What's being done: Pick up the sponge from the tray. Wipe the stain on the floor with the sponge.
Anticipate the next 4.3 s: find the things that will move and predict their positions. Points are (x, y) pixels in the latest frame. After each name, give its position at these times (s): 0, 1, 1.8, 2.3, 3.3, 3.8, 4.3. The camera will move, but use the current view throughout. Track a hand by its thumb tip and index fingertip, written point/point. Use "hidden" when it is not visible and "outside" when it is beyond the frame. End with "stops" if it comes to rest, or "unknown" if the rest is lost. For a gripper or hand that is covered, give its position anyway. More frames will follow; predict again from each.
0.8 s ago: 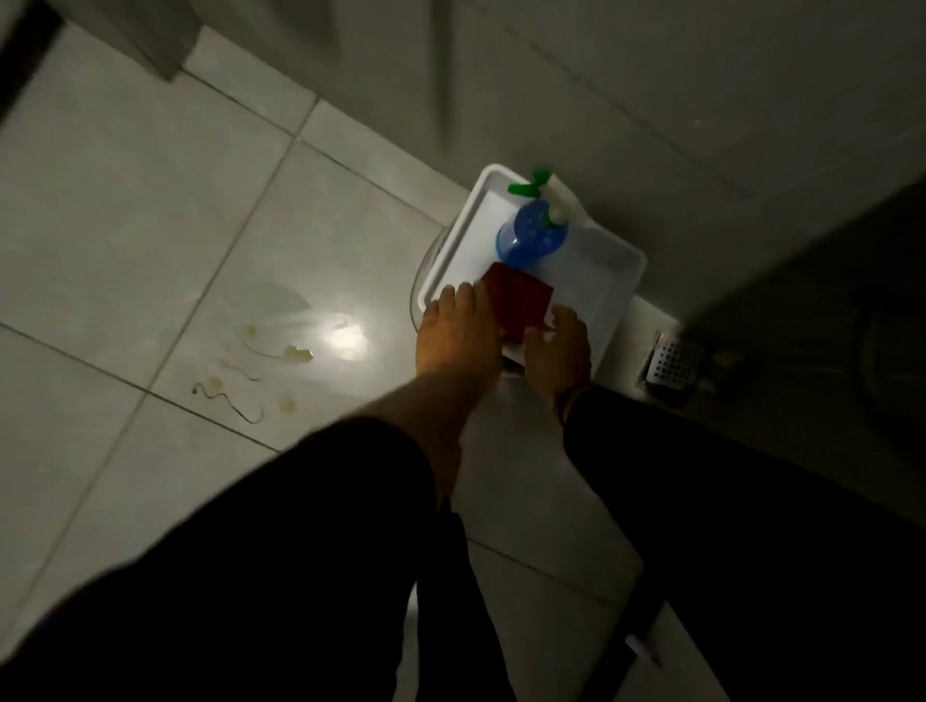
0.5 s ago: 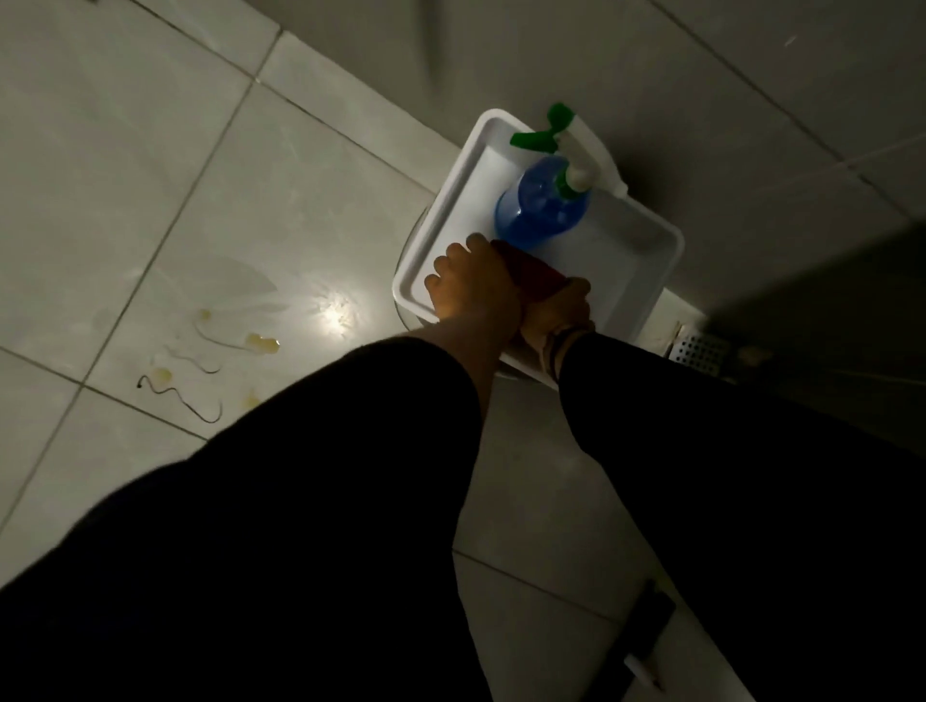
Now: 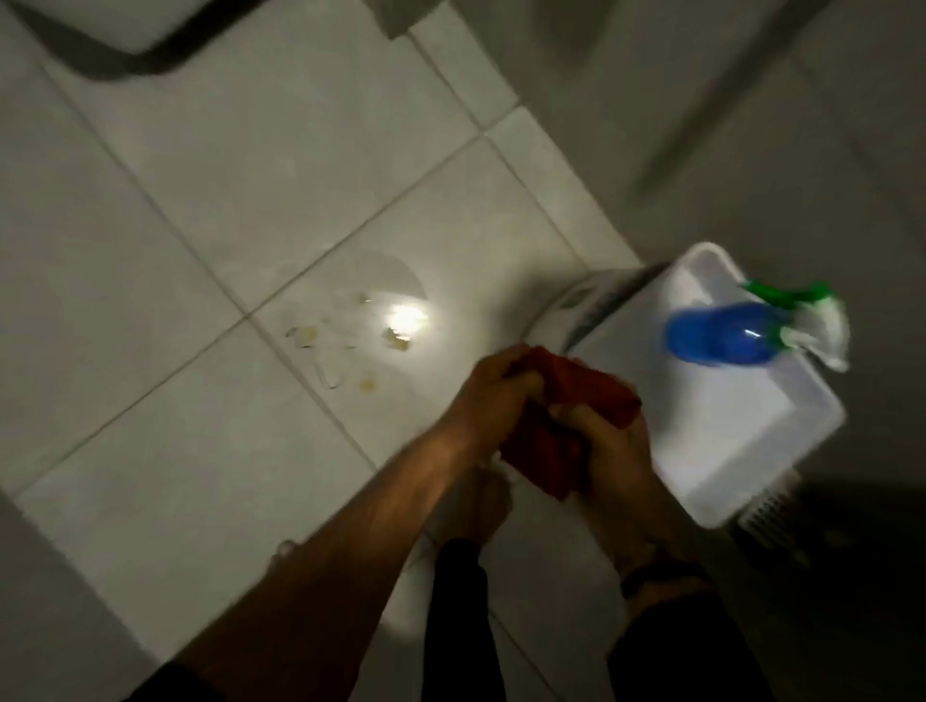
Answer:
red sponge: (564, 417) (306, 381) (393, 342) (355, 297) (395, 284) (378, 345) (399, 379)
left hand: (532, 396)/(548, 382) (275, 403)/(244, 382) stops
right hand: (550, 407)/(557, 382) (304, 405)/(287, 375) (379, 353)/(389, 318) (333, 319)/(343, 284) (375, 290)/(392, 260) (364, 354)/(375, 324) (387, 378)/(401, 345)

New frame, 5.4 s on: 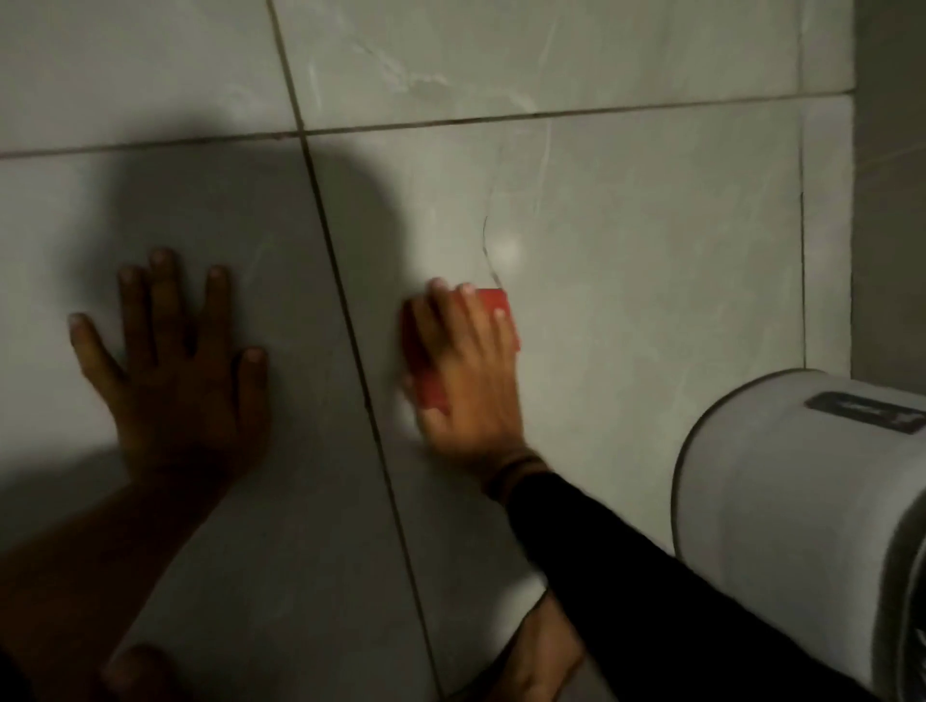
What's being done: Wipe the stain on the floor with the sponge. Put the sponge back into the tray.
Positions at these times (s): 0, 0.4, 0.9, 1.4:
red sponge: (457, 343) (395, 280) (724, 632) outside
left hand: (242, 350)/(192, 273) (246, 347)/(197, 270) (669, 538)/(587, 500) outside
right hand: (402, 370)/(418, 297) (343, 329)/(351, 238) (786, 597)/(741, 578) outside

